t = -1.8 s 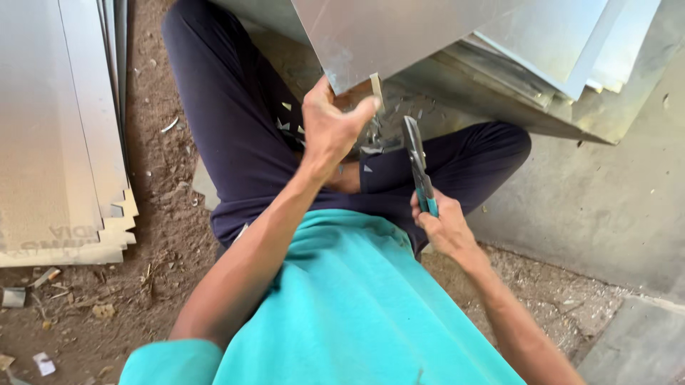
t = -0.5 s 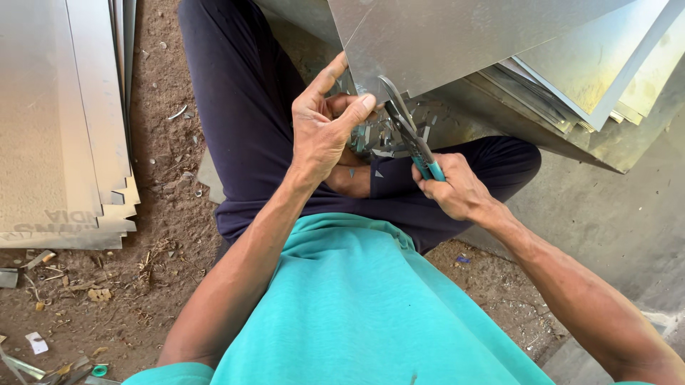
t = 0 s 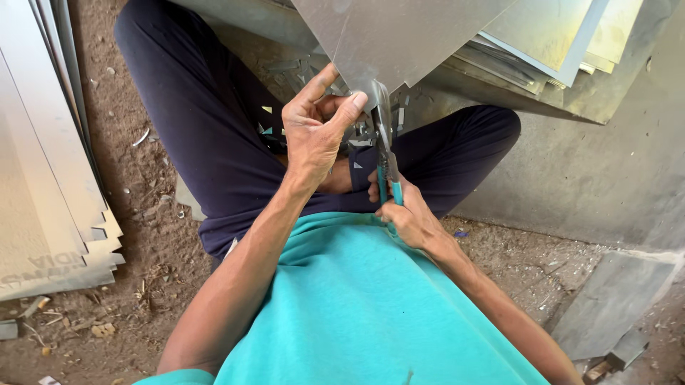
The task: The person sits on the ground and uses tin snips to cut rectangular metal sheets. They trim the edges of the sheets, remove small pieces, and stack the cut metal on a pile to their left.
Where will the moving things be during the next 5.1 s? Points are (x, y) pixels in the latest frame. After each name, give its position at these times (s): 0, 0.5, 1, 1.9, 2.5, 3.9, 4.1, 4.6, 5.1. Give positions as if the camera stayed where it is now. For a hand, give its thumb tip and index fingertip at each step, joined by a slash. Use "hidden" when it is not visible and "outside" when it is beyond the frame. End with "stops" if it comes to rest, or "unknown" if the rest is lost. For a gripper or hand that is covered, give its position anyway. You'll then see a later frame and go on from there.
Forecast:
tin snips with teal handles: (386, 150) (393, 158) (401, 181) (398, 188) (420, 183) (417, 191) (382, 189) (356, 158) (395, 183)
grey metal sheet: (391, 37) (401, 36) outside outside (416, 31) (428, 39) (442, 46) (452, 41) (451, 6)
left hand: (362, 99)/(347, 57) (362, 107)/(362, 76) (373, 115)/(368, 84) (356, 89)/(363, 78) (412, 123)/(416, 135) (354, 107)/(346, 102) (324, 125)/(323, 116) (334, 121)/(301, 111) outside/(340, 47)
right hand: (386, 211)/(374, 184) (393, 212)/(383, 201) (394, 237)/(384, 228) (394, 236)/(383, 226) (407, 233)/(395, 209) (408, 241)/(397, 222) (396, 243)/(382, 227) (379, 211)/(370, 205) (390, 221)/(383, 218)

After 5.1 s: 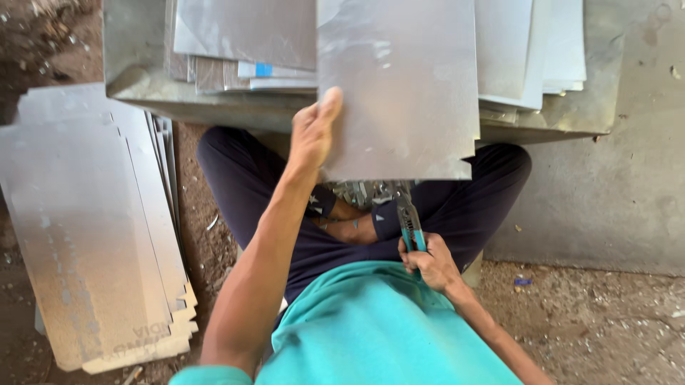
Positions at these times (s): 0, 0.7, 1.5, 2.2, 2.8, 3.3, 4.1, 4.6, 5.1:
tin snips with teal handles: (408, 219) (408, 187) (188, 213) (239, 220) (264, 213) (338, 197) (313, 177) (355, 188) (383, 226)
grey metal sheet: (398, 75) (260, 71) outside (68, 219) (80, 208) stops
grey metal sheet: (268, 27) (268, 27) (268, 27) (268, 27) (268, 27) (321, 3) (348, 52) (375, 45) (350, 96)
left hand: (332, 86)/(337, 118) (303, 208)/(299, 177) outside (65, 197)/(17, 178) (64, 153)/(42, 142) (155, 64)/(146, 52) (234, 168)/(221, 171) (237, 92)/(244, 127) (350, 144)/(361, 149)
right hand: (407, 255)/(401, 253) (402, 237)/(393, 229) (238, 265)/(226, 265) (273, 263)/(267, 263) (288, 259)/(279, 257) (346, 248)/(337, 242) (343, 206)/(336, 199) (385, 221)/(387, 218) (395, 267)/(395, 269)

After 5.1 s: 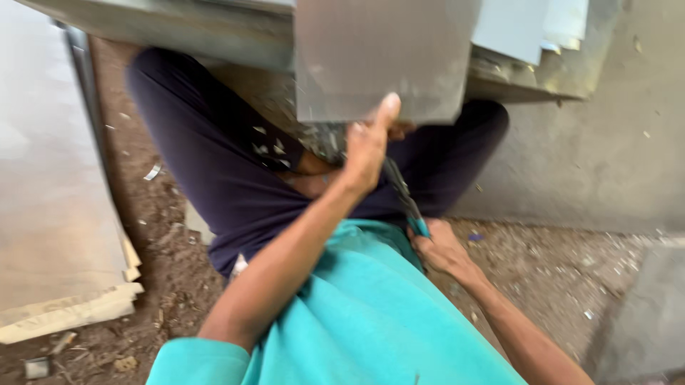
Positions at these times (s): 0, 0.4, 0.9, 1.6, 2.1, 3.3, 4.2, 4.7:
tin snips with teal handles: (405, 199) (421, 184) (424, 180) (476, 202) (472, 182) (402, 165) (396, 155) (451, 183)
grey metal sheet: (383, 53) (453, 84) (454, 91) (335, 48) (320, 55) (432, 59) (436, 52) (375, 53)
left hand: (395, 110)/(403, 117) (395, 127)/(397, 124) (415, 134)/(415, 128) (468, 116)/(461, 132) (486, 125)/(482, 118) (368, 129)/(366, 128) (366, 140)/(358, 133) (395, 97)/(376, 114)
right hand: (417, 241)/(415, 243) (424, 236)/(410, 219) (423, 230)/(414, 219) (454, 249)/(445, 229) (454, 228)/(446, 219) (419, 218)/(398, 185) (414, 206)/(408, 202) (437, 228)/(426, 216)

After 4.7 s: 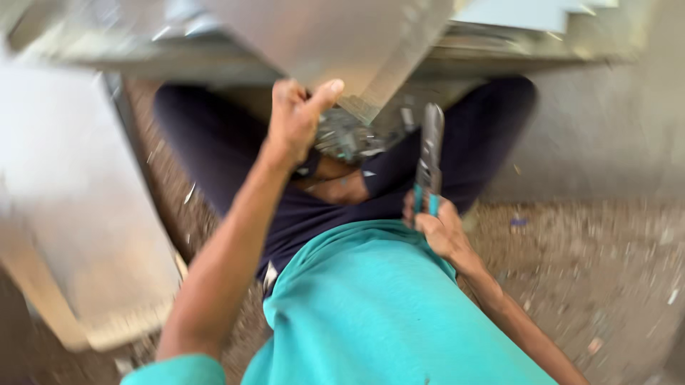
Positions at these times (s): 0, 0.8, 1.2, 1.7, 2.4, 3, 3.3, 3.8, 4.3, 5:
tin snips with teal handles: (429, 169) (439, 160) (422, 184) (419, 166) (420, 180) (421, 188) (422, 184) (413, 181) (395, 186) (376, 164)
grey metal sheet: (342, 43) (319, 44) (320, 28) (294, 36) (264, 18) outside outside outside outside (304, 1)
left hand: (344, 92)/(330, 113) (449, 118)/(445, 114) (425, 110)/(417, 106) (420, 118)/(416, 117) (425, 114)/(410, 102) (419, 115)/(404, 116) (395, 102)/(397, 102) (411, 104)/(405, 98) (316, 109)/(311, 96) (325, 135)/(312, 106)
right hand: (420, 218)/(409, 207) (419, 212)/(409, 199) (414, 235)/(402, 208) (413, 221)/(401, 202) (426, 232)/(411, 215) (421, 225)/(412, 220) (420, 221)/(410, 216) (412, 216)/(400, 211) (416, 226)/(407, 214) (407, 200)/(403, 203)

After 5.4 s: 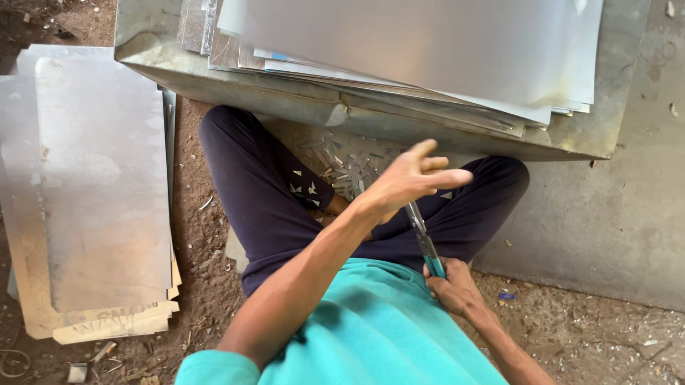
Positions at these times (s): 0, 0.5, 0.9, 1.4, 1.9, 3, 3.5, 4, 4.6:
tin snips with teal handles: (423, 237) (391, 217) (370, 210) (374, 210) (416, 236) (406, 223) (416, 225) (437, 230) (438, 228)
grey metal sheet: (412, 43) (441, 80) (433, 91) (429, 102) (353, 130) (333, 130) (311, 120) (384, 118) (394, 129)
left hand: (452, 172)/(427, 141) (342, 160)/(347, 157) (342, 168)/(341, 159) (331, 111)/(317, 149) (397, 177)/(399, 179) (401, 170)/(392, 175) (389, 187)/(382, 180) (433, 178)/(430, 173) (444, 178)/(440, 177)
right hand: (434, 280)/(430, 280) (401, 271)/(387, 252) (378, 259)/(370, 243) (382, 252)/(382, 254) (403, 286)/(394, 262) (424, 264)/(425, 252) (410, 272)/(406, 274) (413, 278)/(406, 260) (414, 269)/(409, 264)

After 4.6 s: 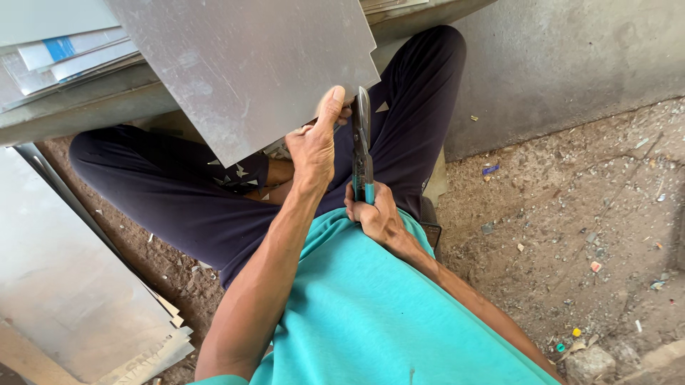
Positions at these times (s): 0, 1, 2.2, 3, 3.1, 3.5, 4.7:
tin snips with teal handles: (362, 152) (288, 170) (348, 174) (326, 164) (328, 162) (347, 181) (240, 186)
grey metal sheet: (252, 64) (152, 83) (237, 55) (333, 44) (333, 44) (279, 12) outside
left hand: (337, 96)/(339, 94) (215, 168)/(189, 137) (159, 115)/(155, 111) (273, 135)/(237, 141) (273, 138)/(239, 145) (236, 54)/(233, 106) (68, 251)/outside
right hand: (355, 207)/(349, 203) (332, 215)/(314, 198) (384, 221)/(364, 206) (357, 209)/(346, 198) (361, 204)/(358, 202) (362, 223)/(358, 220) (278, 231)/(270, 230)

